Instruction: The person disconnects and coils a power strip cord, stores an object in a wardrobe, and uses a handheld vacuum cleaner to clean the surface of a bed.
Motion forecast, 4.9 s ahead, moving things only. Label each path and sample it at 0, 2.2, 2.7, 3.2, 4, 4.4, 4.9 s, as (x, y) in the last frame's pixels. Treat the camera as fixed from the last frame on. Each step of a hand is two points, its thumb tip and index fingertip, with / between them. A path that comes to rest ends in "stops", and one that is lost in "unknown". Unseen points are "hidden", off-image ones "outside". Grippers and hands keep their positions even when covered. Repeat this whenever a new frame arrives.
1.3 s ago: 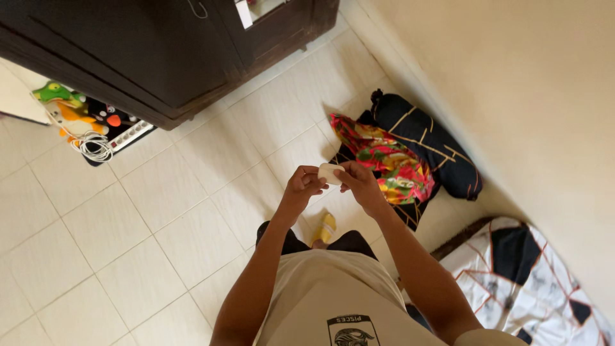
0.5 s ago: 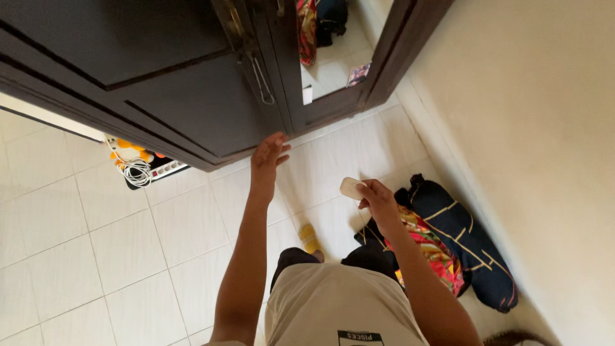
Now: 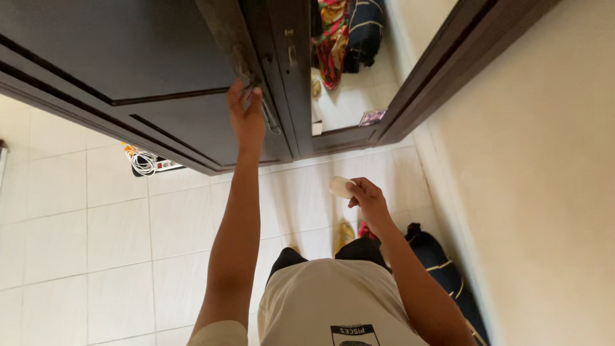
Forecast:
dark wooden wardrobe door: (163, 77) outside outside outside (131, 72) stops
left hand: (258, 90)/(241, 80) (98, 257)/(69, 265) (97, 258)/(76, 263) (122, 251)/(90, 262) (268, 145)/(228, 141) (283, 123)/(251, 102) (276, 113)/(246, 78)

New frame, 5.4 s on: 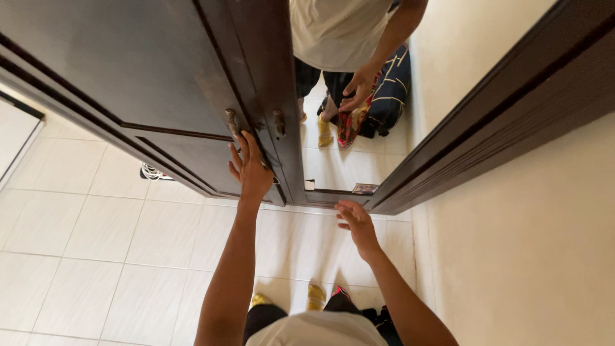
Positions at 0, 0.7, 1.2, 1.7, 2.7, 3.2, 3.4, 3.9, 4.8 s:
dark wooden wardrobe door: (159, 101) (218, 137) (218, 137) hidden hidden hidden hidden hidden hidden
left hand: (260, 169)/(244, 132) (210, 287)/(184, 272) outside outside outside outside outside outside outside
right hand: (342, 208)/(339, 202) (255, 253)/(252, 248) outside outside outside outside outside outside outside

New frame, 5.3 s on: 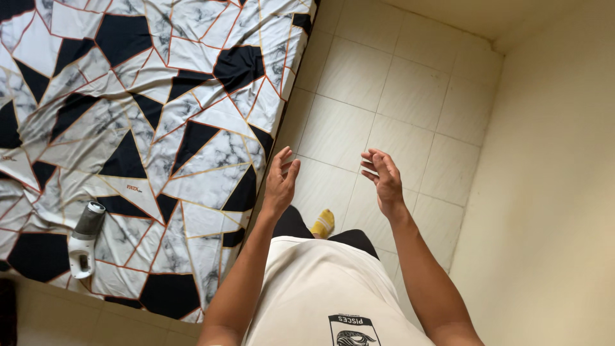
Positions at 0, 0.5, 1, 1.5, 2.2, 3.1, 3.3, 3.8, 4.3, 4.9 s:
mattress with black and white patterned sheet: (130, 135) (130, 135) (130, 135) (130, 135) (130, 135) (130, 135) (236, 79) (233, 77) (232, 76) (230, 81)
left hand: (297, 163)/(288, 149) (319, 82)/(309, 78) (326, 4)/(314, 6) outside outside (301, 58)/(301, 60) (300, 71)/(297, 71) (303, 72)/(299, 72) (304, 70)/(301, 73) (296, 72)/(292, 74)
right hand: (378, 156)/(368, 151) (399, 67)/(388, 72) outside outside outside outside outside outside outside outside

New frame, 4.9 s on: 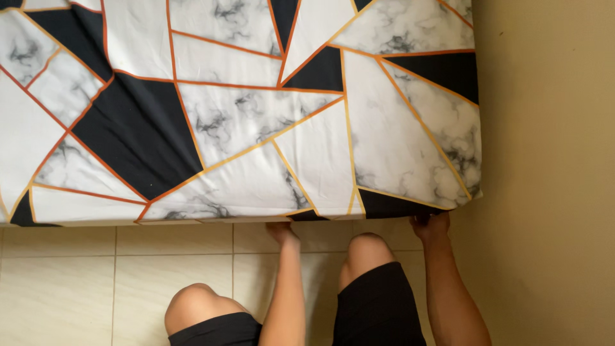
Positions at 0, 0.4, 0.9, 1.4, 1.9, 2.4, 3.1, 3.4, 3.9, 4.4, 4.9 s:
mattress with black and white patterned sheet: (235, 106) (239, 107) (248, 109) (238, 104) (227, 98) (228, 101) (143, 36) stops
left hand: (266, 213)/(270, 205) (200, 221)/(208, 209) (215, 216)/(219, 208) (232, 207)/(233, 201) (333, 220)/(330, 215) (336, 210)/(330, 207) (257, 254)/(260, 251) outside unknown
right hand: (436, 196)/(432, 191) (460, 121)/(457, 115) (439, 137)/(437, 131) (416, 191)/(414, 183) (383, 216)/(380, 210) (377, 212)/(379, 210) (374, 251)/(379, 243) (350, 336)/(359, 284) outside unknown

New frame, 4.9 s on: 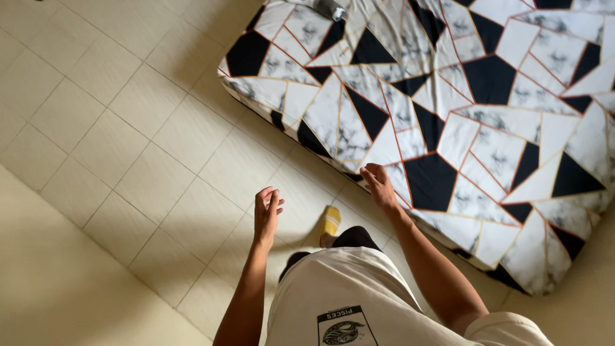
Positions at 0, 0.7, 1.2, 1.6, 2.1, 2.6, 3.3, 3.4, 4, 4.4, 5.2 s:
white and grey handheld vacuum: (325, 8) (325, 8) (325, 8) (325, 8) (325, 8) (325, 8) (316, 20) (308, 22) (243, 67) (208, 125) (207, 162)
left hand: (274, 192)/(272, 188) (195, 96)/(200, 99) (171, 31)/(178, 38) outside outside outside (283, 24)/(288, 19) (276, 29)/(279, 25) (202, 65)/(218, 57) (188, 68)/(203, 67) (200, 51)/(210, 48)
right hand: (364, 169)/(367, 166) (289, 90)/(299, 95) (267, 48)/(277, 57) outside/(268, 10) outside/(265, 12) outside (260, 9)/(262, 16) (260, 10)/(261, 17) (220, 51)/(222, 61) (187, 108)/(187, 114) (189, 140)/(191, 150)

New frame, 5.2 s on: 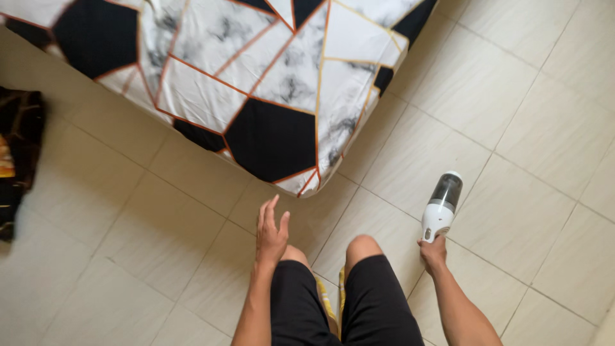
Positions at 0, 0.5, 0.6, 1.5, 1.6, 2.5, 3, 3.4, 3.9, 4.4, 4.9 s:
white and grey handheld vacuum: (440, 209) (430, 220) (429, 222) (436, 208) stops
mattress with black and white patterned sheet: (245, 58) (245, 58) (245, 58) (257, 64) (261, 64) (268, 67) (266, 77) (266, 85) (264, 65) (260, 65) (242, 41)
left hand: (288, 214)/(278, 196) (313, 199)/(301, 179) (314, 198)/(301, 179) (239, 170)/(255, 166) (236, 170)/(253, 165) (219, 150)/(227, 148) (185, 132)/(191, 127) (198, 124)/(205, 119) (277, 174)/(284, 170) (298, 176)/(303, 170) (236, 163)/(235, 163)
right hand: (417, 238)/(430, 234) (406, 240)/(424, 240) (406, 240)/(424, 239) (359, 128)/(344, 133) (361, 129)/(346, 131) (377, 102)/(369, 103) (399, 93)/(394, 100) (362, 78)/(353, 84) (337, 154)/(329, 158) (321, 165)/(314, 172) (376, 123)/(369, 127)

